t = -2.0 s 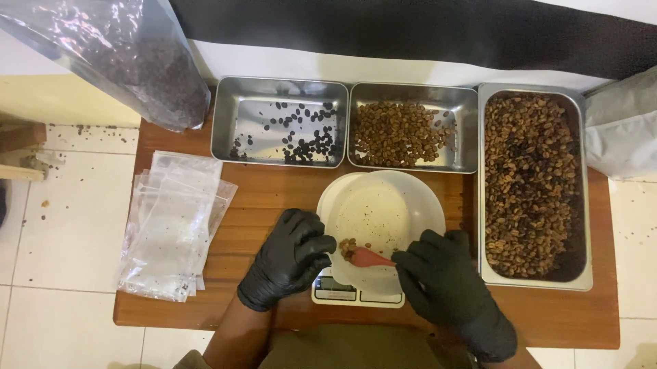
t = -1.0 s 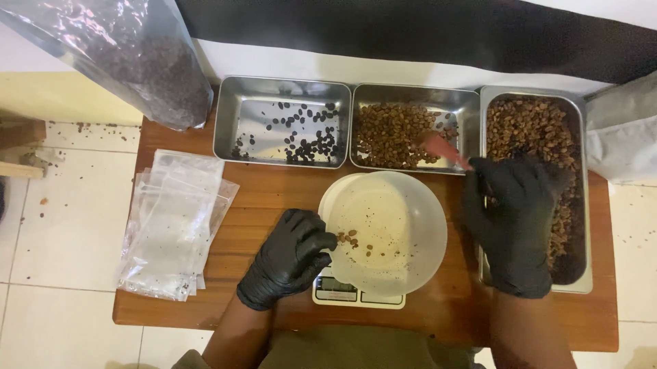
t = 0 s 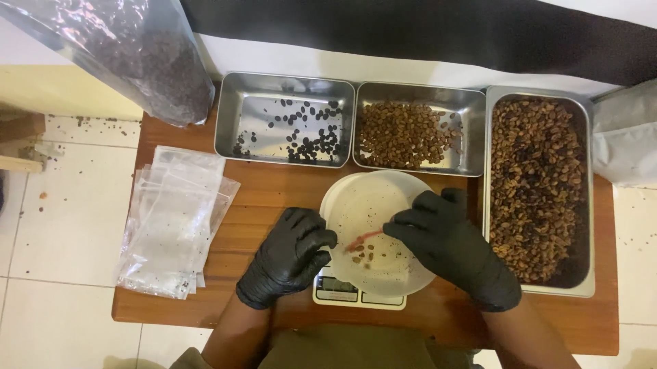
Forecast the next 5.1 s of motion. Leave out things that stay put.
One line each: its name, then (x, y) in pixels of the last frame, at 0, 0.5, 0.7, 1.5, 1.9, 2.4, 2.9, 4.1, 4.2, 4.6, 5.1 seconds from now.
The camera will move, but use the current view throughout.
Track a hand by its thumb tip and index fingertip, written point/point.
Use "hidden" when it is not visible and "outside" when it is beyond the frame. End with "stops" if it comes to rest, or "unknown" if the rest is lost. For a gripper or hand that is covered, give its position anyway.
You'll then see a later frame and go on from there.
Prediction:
small red plastic spoon: (365, 237) (374, 226) (388, 248) (409, 255) (398, 271) (363, 266) (355, 240) (423, 207) (420, 231) (414, 249) (386, 271)
left hand: (333, 254)/(337, 236) (330, 254)/(336, 240) (332, 252)/(336, 239) (331, 256)/(332, 248) (333, 258)/(335, 253) (340, 264)/(340, 257) (340, 269)/(339, 257) (333, 259)/(335, 247) (331, 257)/(334, 247) (336, 266)/(339, 248) (332, 256)/(336, 247)
right hand: (399, 230)/(390, 232) (411, 228)/(408, 228) (419, 232)/(412, 235) (449, 251)/(436, 244) (432, 285)/(425, 274) (395, 288)/(389, 281) (388, 258)/(382, 249) (458, 208)/(460, 210) (459, 225)/(450, 219) (445, 241)/(434, 236) (419, 256)/(411, 254)

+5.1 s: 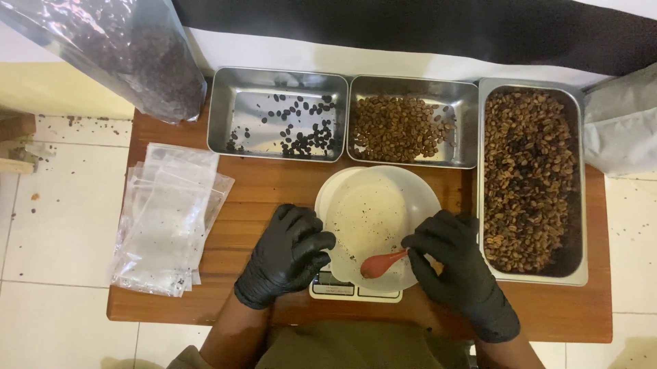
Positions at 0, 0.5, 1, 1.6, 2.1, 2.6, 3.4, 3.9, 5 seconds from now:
small red plastic spoon: (382, 263) (427, 195) (461, 128) (500, 172) (483, 190) (440, 245) (419, 228) (531, 190) (526, 177)
translucent plastic bowl with spout: (381, 229) (383, 227) (378, 228) (365, 226) (366, 226) (367, 226) (367, 217) (365, 211) (365, 211)
left hand: (328, 250)/(331, 241) (330, 249)/(332, 240) (317, 242)/(323, 237) (299, 232)/(315, 217) (309, 225)/(310, 186) (312, 224)/(316, 186) (323, 258)/(312, 186) (288, 216)/(276, 186) (218, 186)/(187, 168)
right hand: (415, 248)/(406, 246) (475, 192)/(460, 187) (490, 147)/(483, 144) (540, 190)/(534, 185) (517, 210)/(516, 201) (484, 243)/(475, 238) (460, 233)/(455, 223) (555, 221)/(545, 211) (552, 213)/(542, 198)

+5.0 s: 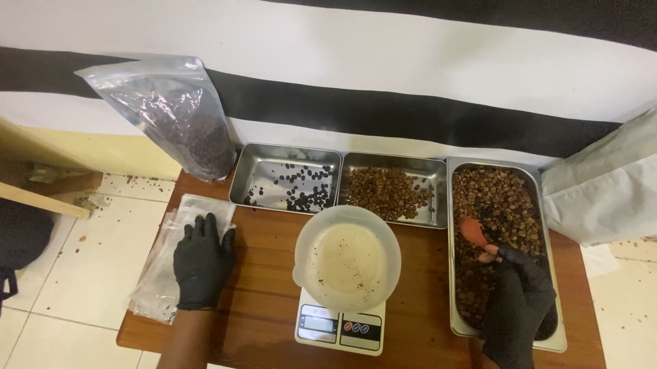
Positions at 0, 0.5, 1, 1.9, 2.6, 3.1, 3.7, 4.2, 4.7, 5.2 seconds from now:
small red plastic spoon: (475, 234) (478, 234) (489, 231) (488, 226) (495, 239) (505, 239) (505, 237) (487, 231) (506, 220) (524, 210)
right hand: (500, 265)/(489, 252) (502, 267)/(493, 250) (519, 253)/(515, 242) (512, 236)/(506, 238) (507, 239)/(501, 244) (531, 242)/(526, 230) (530, 240)/(522, 228) (515, 235)/(511, 228) (443, 251)/(438, 243) (553, 227)/(550, 223)

